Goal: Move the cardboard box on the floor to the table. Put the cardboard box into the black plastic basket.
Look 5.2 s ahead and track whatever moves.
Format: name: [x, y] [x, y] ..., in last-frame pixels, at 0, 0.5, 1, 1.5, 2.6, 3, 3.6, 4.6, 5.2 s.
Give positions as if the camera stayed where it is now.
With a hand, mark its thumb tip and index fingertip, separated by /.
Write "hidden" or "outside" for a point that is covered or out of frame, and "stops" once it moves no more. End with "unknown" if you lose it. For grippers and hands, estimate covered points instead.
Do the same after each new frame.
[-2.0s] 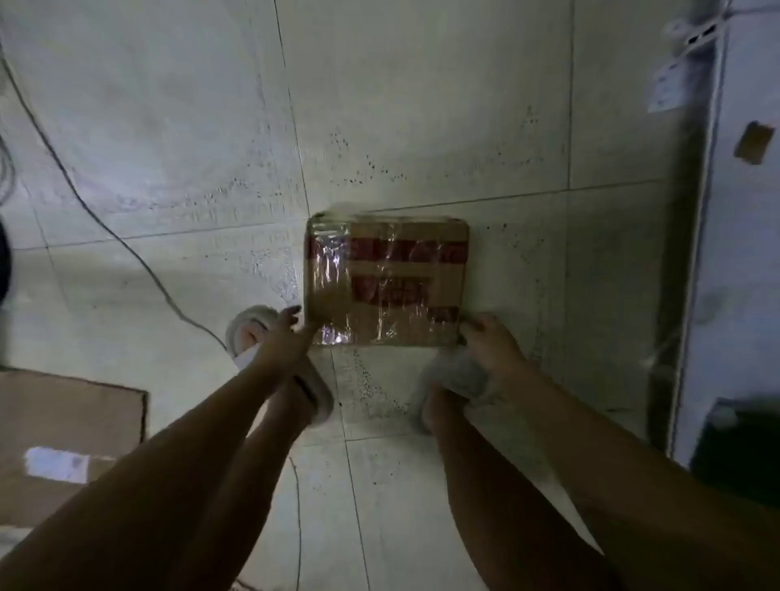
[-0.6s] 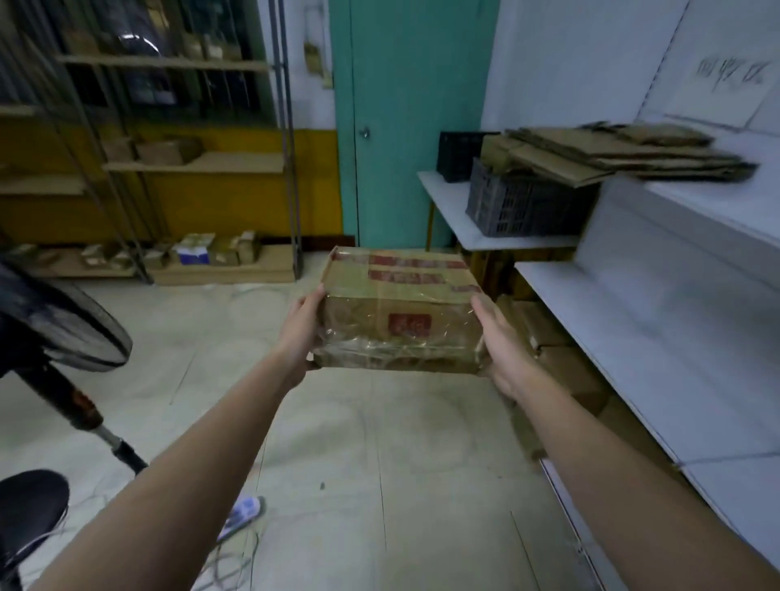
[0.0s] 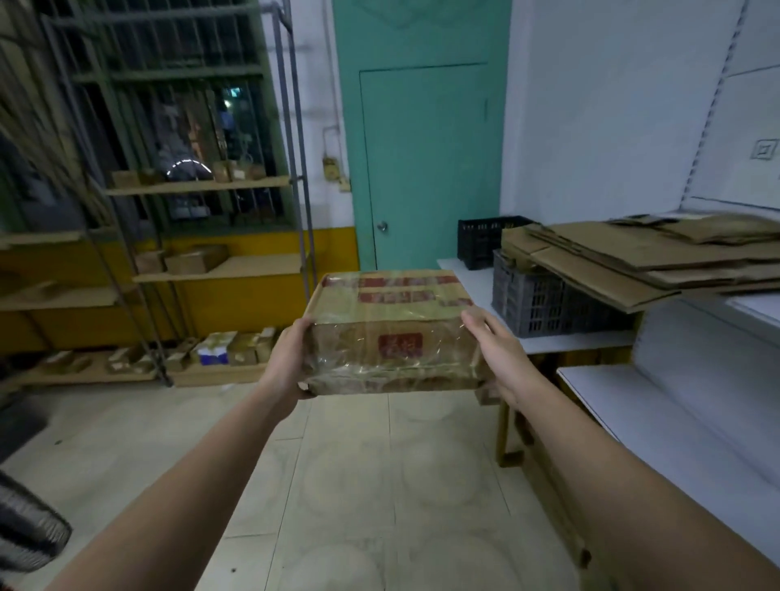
red-striped cardboard box: [390, 331] [364, 285] [353, 258] [371, 242] [413, 242] [446, 255] [469, 264] [468, 257] [462, 243]
left hand: [311, 319]/[321, 328] [308, 276]/[317, 284] [312, 251]/[320, 259] [339, 235]/[343, 245] [394, 232]/[398, 240] [431, 246]/[434, 248] [459, 260]/[463, 260] [457, 255]/[462, 259] [464, 234]/[474, 237]
right hand: [465, 306]/[468, 305] [411, 265]/[420, 269] [385, 246]/[394, 257] [399, 234]/[402, 242] [431, 243]/[429, 248] [458, 257]/[461, 266] [471, 266]/[476, 276] [470, 261]/[469, 267] [466, 240]/[470, 245]

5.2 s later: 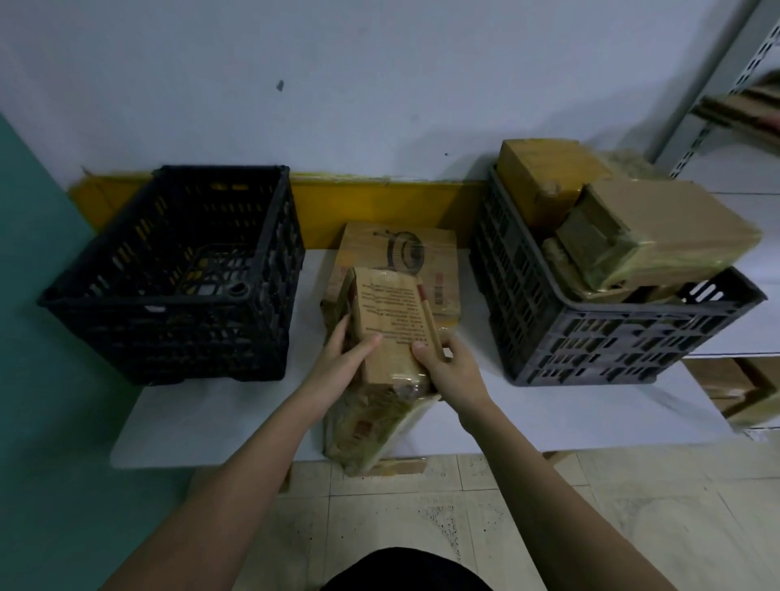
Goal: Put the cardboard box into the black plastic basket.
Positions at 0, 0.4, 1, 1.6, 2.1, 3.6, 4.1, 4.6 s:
red-striped cardboard box: [388, 359] [362, 257] [371, 178] [369, 154] [413, 161] [171, 169] [194, 244] [201, 249]
left hand: [380, 330]/[364, 309] [336, 252]/[333, 226] [335, 200]/[270, 174] [346, 206]/[282, 203] [326, 156]/[263, 141] [98, 228]/[90, 216] [103, 242]/[102, 228] [112, 245]/[100, 224]
right hand: [415, 341]/[421, 342] [411, 249]/[406, 240] [333, 265]/[332, 218] [391, 216]/[439, 213] [460, 206]/[467, 196] [194, 176]/[229, 149] [211, 235]/[231, 218] [180, 273]/[201, 248]

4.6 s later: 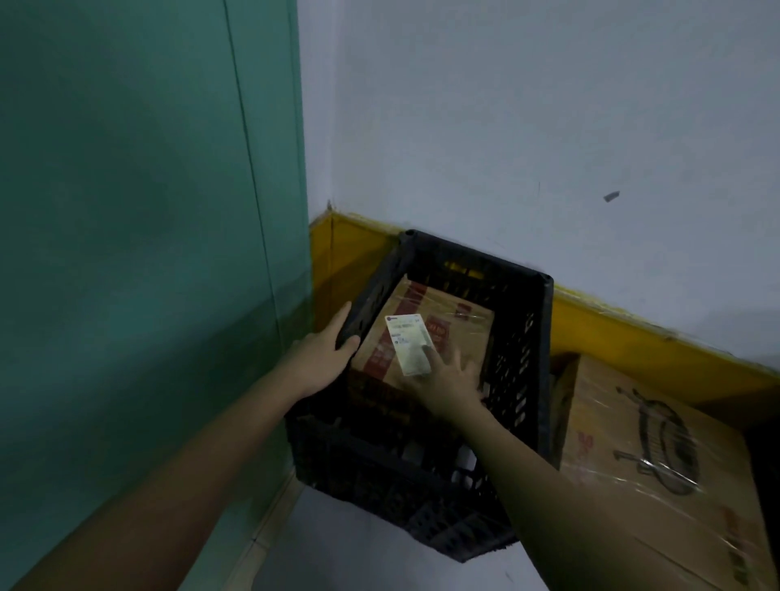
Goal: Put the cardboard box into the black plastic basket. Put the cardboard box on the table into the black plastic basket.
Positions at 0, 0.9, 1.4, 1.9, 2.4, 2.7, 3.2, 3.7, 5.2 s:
flat cardboard box with grill drawing: [664, 469] [664, 469] [664, 469] [664, 469] [664, 469] [669, 485] [661, 520] [700, 524] [708, 474]
left hand: [358, 334]/[350, 298] [347, 352]/[349, 297] [456, 331]/[439, 304] [639, 354]/[600, 323] [657, 475]/[644, 433] [619, 522]/[602, 474] [588, 518]/[548, 494] [601, 509]/[582, 496] [710, 444]/[612, 370]
right hand: [402, 378]/[425, 346] [405, 390]/[418, 346] [483, 337]/[485, 323] [666, 374]/[661, 378] [759, 519]/[755, 544] [768, 568]/[773, 557] outside outside [718, 552]/[696, 462]

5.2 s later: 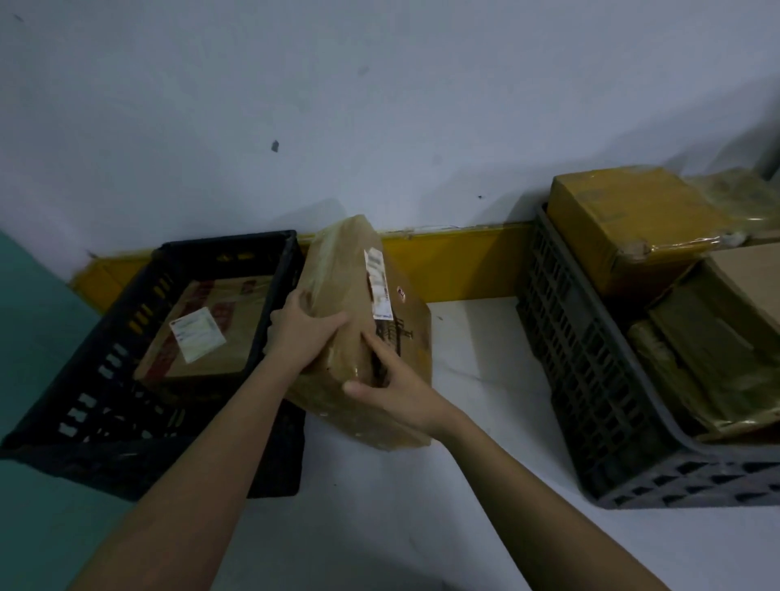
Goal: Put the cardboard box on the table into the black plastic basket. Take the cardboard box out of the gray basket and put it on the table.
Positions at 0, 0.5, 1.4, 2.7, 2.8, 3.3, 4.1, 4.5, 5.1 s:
flat cardboard box with grill drawing: [362, 331] [354, 247] [316, 218] [197, 332] [203, 331] [219, 310] stops
plain brown box with taped ends: [729, 323] [729, 323] [729, 323] [729, 323] [729, 323] [729, 323] [729, 323] outside outside
left hand: [353, 309]/[303, 286] [249, 266]/[241, 239] [193, 251]/[181, 210] [39, 327]/[34, 311] [46, 329]/[35, 303] [62, 286]/[57, 257] [591, 198]/[544, 182] outside/[733, 220] outside/[757, 139]
right hand: [339, 385]/[359, 326] [429, 302]/[433, 302] [391, 271]/[401, 266] [264, 332]/[264, 344] [265, 333]/[266, 343] [239, 303]/[270, 291] [719, 169]/[722, 153] outside outside

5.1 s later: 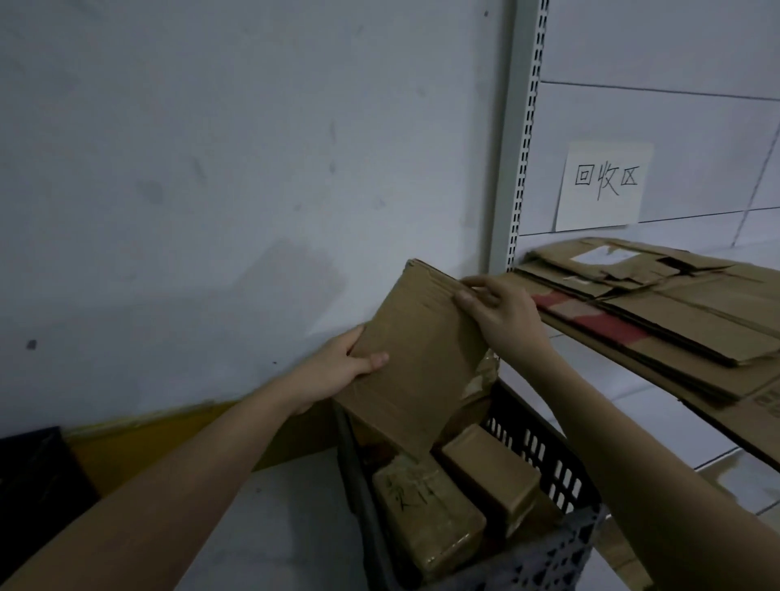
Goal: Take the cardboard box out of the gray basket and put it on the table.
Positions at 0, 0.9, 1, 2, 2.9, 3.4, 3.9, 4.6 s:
plain brown box with taped ends: [414, 356] [267, 359] [269, 367] [167, 437] outside [123, 547] [121, 536] [98, 542]
yellow taped box: [374, 374] [385, 386] [385, 384] [270, 392] [225, 537] [204, 505] [203, 499] [208, 509]
left hand: [393, 353]/[390, 331] [224, 363]/[222, 352] [224, 369]/[224, 358] [101, 449]/[104, 439] outside/[155, 587] [145, 586]/[145, 535] [150, 579]/[150, 527] [195, 416]/[192, 410]
right hand: [458, 290]/[456, 282] [389, 378]/[426, 367] [390, 381]/[426, 374] [267, 399]/[312, 379] [183, 579]/[219, 515] [174, 551]/[190, 502] [173, 545]/[193, 495] [222, 431]/[237, 422]

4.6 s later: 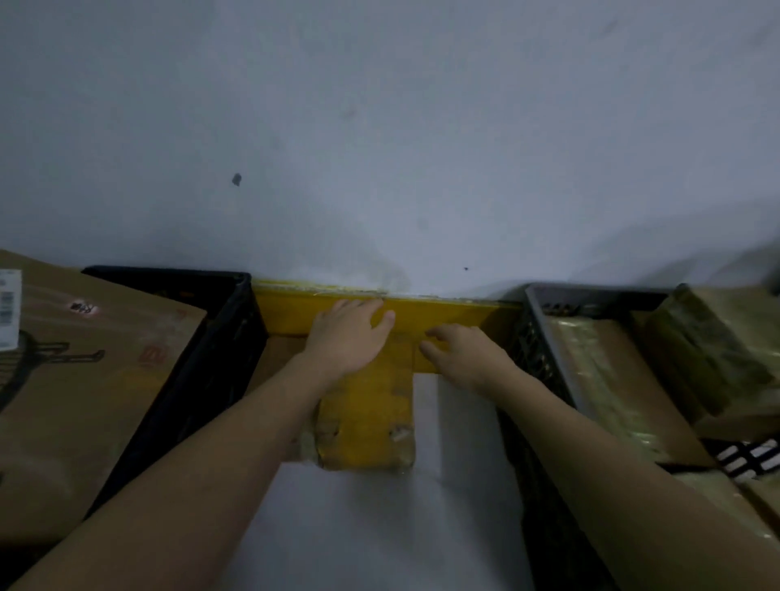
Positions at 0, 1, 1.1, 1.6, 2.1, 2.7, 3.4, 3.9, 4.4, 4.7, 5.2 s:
small box wrapped in clear tape: [719, 347] [677, 340] [675, 339] [688, 333] [623, 308] [566, 328] [489, 283] [294, 384] [266, 384] [291, 371] [295, 369]
small narrow brown box: [764, 497] [764, 497] [764, 497] [764, 497] [764, 497] outside outside [563, 399] [445, 405] [411, 394] [372, 381]
left hand: [392, 310]/[381, 299] outside/[714, 325] outside/[725, 332] outside outside/[686, 295] [702, 388]/[612, 336] [590, 332]/[511, 317] [305, 419]/[279, 414] [234, 386]/[215, 372] [251, 359]/[244, 349] [301, 380]/[298, 350]
right hand: [418, 337]/[426, 329] outside outside outside outside outside/[740, 444] outside [570, 387]/[586, 312] [411, 388]/[453, 342] [378, 371]/[422, 344] [337, 359]/[372, 342]

